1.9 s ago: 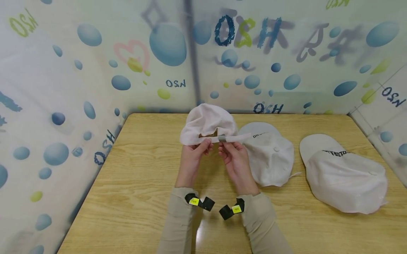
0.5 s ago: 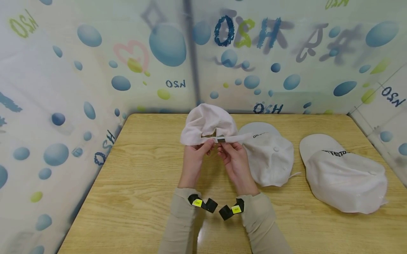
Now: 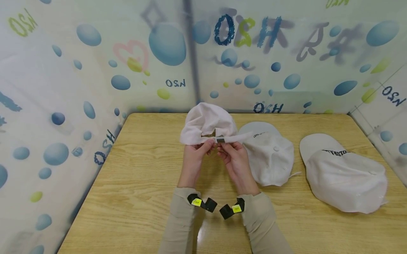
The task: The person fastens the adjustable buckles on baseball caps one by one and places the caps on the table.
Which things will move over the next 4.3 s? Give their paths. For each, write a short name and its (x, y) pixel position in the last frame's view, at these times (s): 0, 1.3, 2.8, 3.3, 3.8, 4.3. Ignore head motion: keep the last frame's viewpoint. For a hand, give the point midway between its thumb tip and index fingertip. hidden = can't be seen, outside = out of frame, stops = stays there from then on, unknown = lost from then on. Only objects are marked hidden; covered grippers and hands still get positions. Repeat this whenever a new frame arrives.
pale pink baseball cap: (208, 123) (208, 123) (210, 125) (211, 125) (206, 132) (201, 146)
left hand: (208, 140) (208, 139) (211, 141) (195, 132) (178, 135) (180, 145)

